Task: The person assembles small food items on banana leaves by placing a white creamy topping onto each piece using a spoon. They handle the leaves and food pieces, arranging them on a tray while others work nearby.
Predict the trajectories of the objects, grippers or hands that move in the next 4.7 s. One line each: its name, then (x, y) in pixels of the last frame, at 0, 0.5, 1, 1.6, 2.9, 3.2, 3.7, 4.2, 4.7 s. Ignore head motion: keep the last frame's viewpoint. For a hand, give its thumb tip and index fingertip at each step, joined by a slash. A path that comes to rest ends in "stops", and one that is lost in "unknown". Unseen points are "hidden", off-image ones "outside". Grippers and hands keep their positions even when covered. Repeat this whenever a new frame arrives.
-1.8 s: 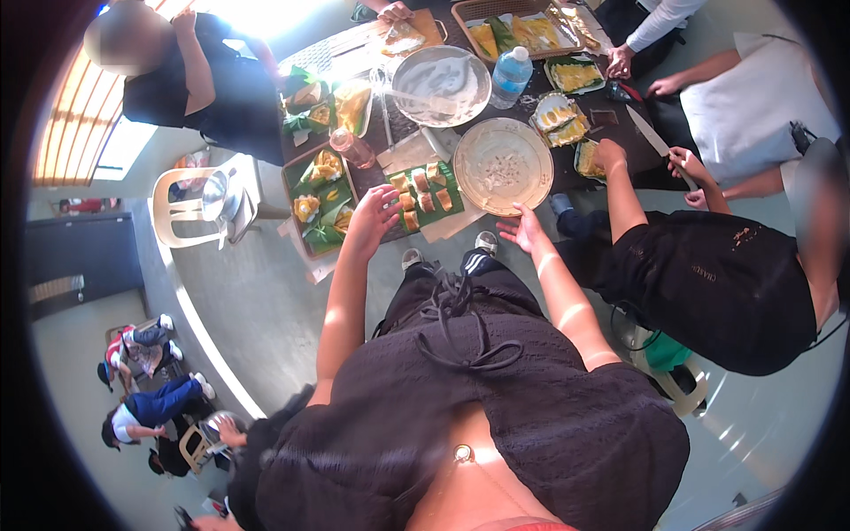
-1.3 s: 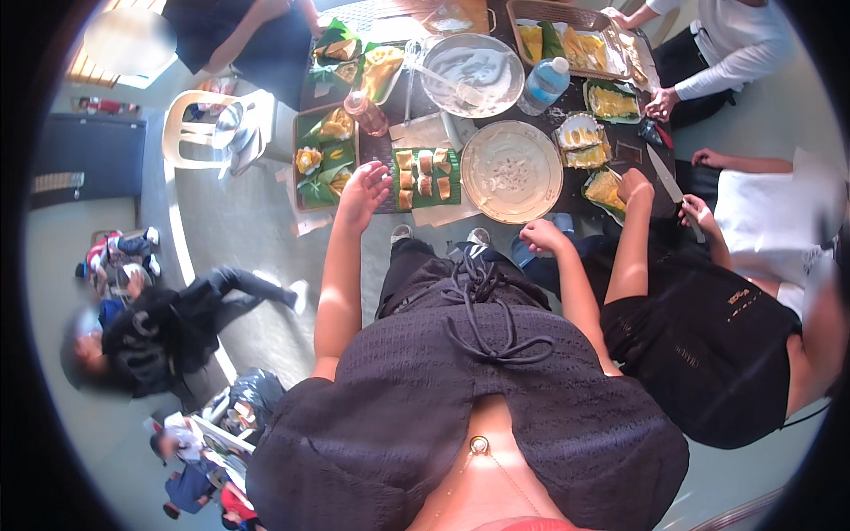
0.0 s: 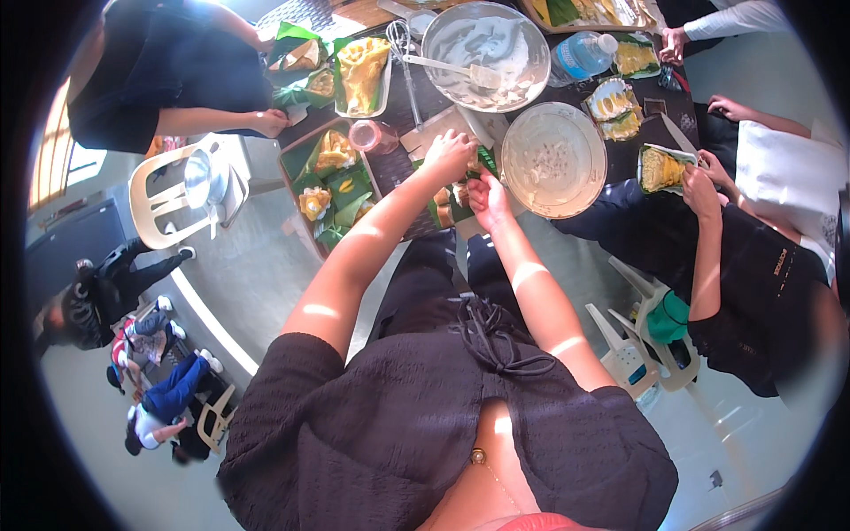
left hand: (460, 169)/(474, 148) (461, 170)/(473, 147) (466, 171)/(475, 146) (468, 174)/(473, 149) (339, 172)/(342, 162) (345, 115)/(353, 95) (372, 157)/(370, 156) (395, 214)/(390, 217) (360, 206)/(340, 193)
right hand: (484, 176)/(477, 164) (485, 171)/(479, 164) (483, 167)/(473, 165) (481, 168)/(475, 161) (511, 170)/(509, 153) (496, 157)/(493, 138) (504, 164)/(496, 152) (437, 177)/(433, 182) (462, 177)/(457, 183)

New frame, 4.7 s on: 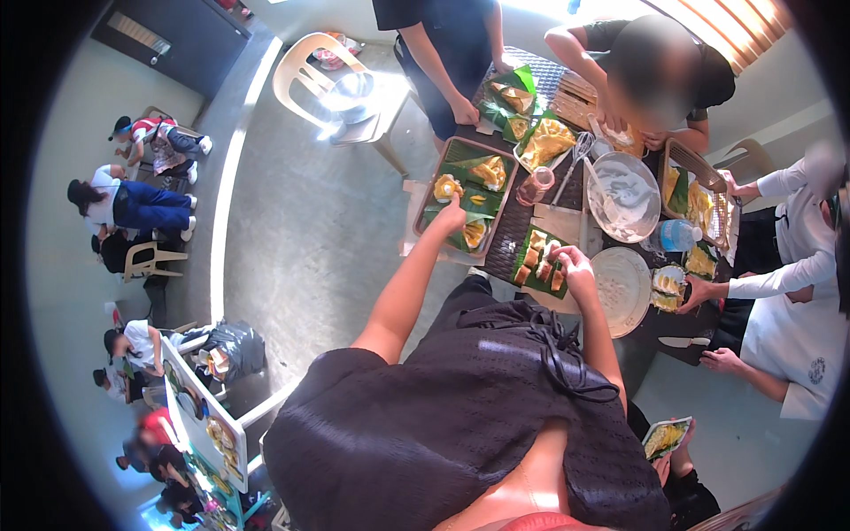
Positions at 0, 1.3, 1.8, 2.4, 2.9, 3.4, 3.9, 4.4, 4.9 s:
square banana leaf with crepe rolls: (543, 262) (543, 262) (543, 262) (543, 262) (543, 262) (543, 262) (547, 261) (553, 261) (562, 256)
left hand: (467, 221)/(458, 202) (562, 197)/(603, 197) (576, 228)/(609, 233) (520, 225)/(526, 227) (535, 263)/(539, 267) (509, 262)/(509, 259) (504, 276)/(502, 270) (499, 276)/(501, 266) (502, 274)/(507, 255)
right hand: (562, 254)/(556, 255) (561, 262)/(574, 225) (581, 229)/(578, 215) (585, 292)/(581, 288) (576, 292)/(575, 290) (565, 304)/(561, 299) (553, 294)/(552, 290) (538, 294)/(544, 281) (533, 300)/(525, 295)

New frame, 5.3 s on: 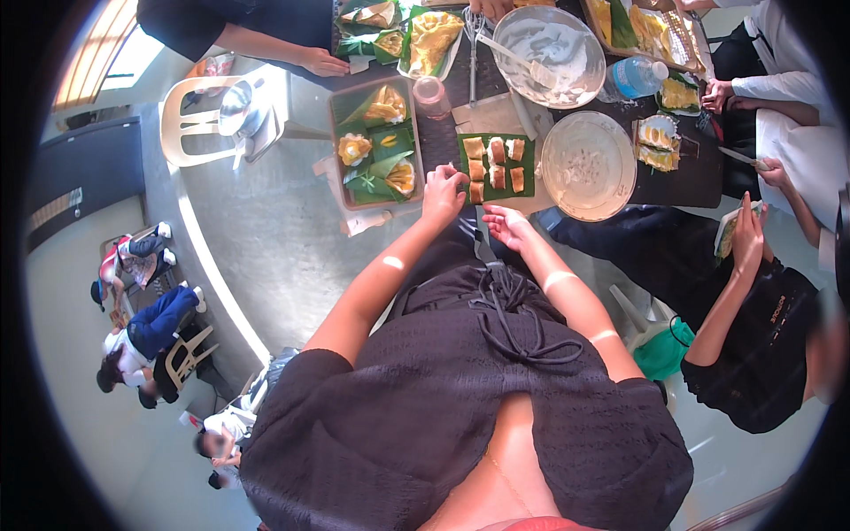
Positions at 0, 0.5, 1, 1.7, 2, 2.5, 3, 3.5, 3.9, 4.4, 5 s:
left hand: (462, 195)/(465, 183) (467, 192)/(466, 181) (468, 192)/(466, 183) (521, 168)/(540, 169) (532, 156)/(546, 157) (558, 151)/(595, 159) (544, 140)/(591, 148) (456, 150)/(555, 129) (295, 32)/outside (402, 40)/(383, 15) (474, 63)/(428, 46)
right hand: (493, 209)/(485, 207) (489, 208)/(481, 205) (493, 204)/(485, 203) (511, 171)/(505, 147) (541, 152)/(534, 128) (513, 209)/(491, 161) (573, 175)/(586, 118) (574, 181)/(580, 137) (744, 170)/(752, 172) (644, 43)/(646, 40) (604, 35)/(606, 34)

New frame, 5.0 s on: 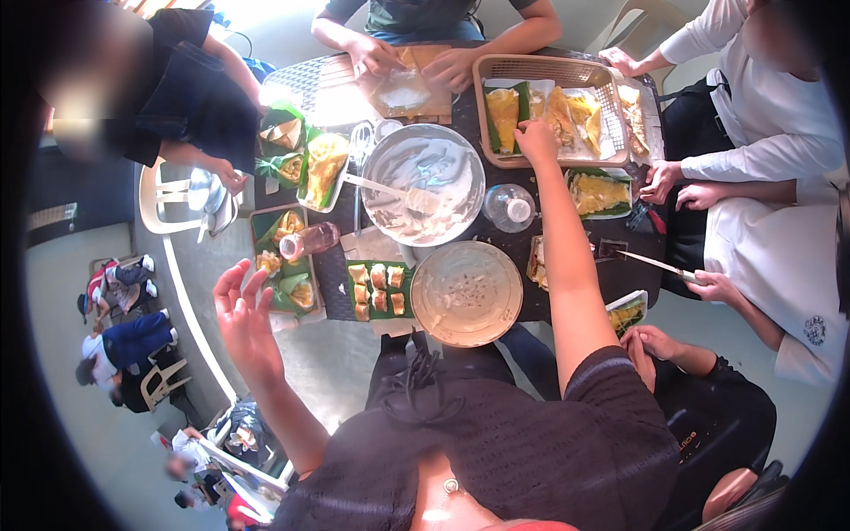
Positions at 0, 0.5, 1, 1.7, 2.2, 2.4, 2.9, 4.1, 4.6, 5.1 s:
left hand: (239, 303)/(233, 267) (241, 311)/(240, 278) (242, 311)/(241, 280) (254, 304)/(254, 276) (254, 303)/(253, 275) (257, 306)/(254, 277) (245, 317)/(246, 286) (207, 314)/(208, 279) (210, 327)/(205, 276) unknown
right hand: (516, 132)/(522, 128) (494, 135)/(508, 127) (496, 127)/(506, 121) (508, 121)/(511, 120) (512, 117)/(512, 116) (515, 115)/(513, 115) (517, 107)/(516, 107) (591, 185)/(592, 177) (451, 240)/(458, 224) unknown

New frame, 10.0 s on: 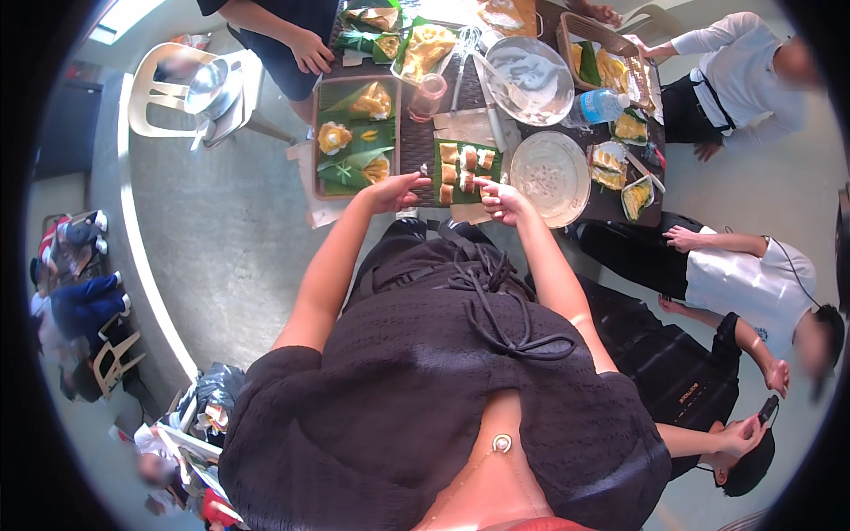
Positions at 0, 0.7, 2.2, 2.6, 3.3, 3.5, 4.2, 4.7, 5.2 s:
white plastic spatula: (506, 84) (506, 84) (487, 69) (535, 84) (551, 92) (547, 97) (545, 109) (556, 120) (562, 139)
left hand: (419, 175)/(433, 184) (423, 169)/(433, 173) (455, 174)/(460, 170) (468, 128)/(467, 121) (487, 105)/(483, 103) (486, 106)/(483, 104) (455, 158)/(456, 155) (444, 156)/(447, 153) (450, 167)/(455, 165)
right hand: (485, 188)/(473, 180) (495, 201)/(478, 192) (480, 68)/(472, 68) (546, 67)/(546, 68) (570, 92)/(570, 95) (566, 98)/(566, 101) (567, 135)/(568, 128) (569, 157)/(568, 148) (572, 177)/(570, 166)

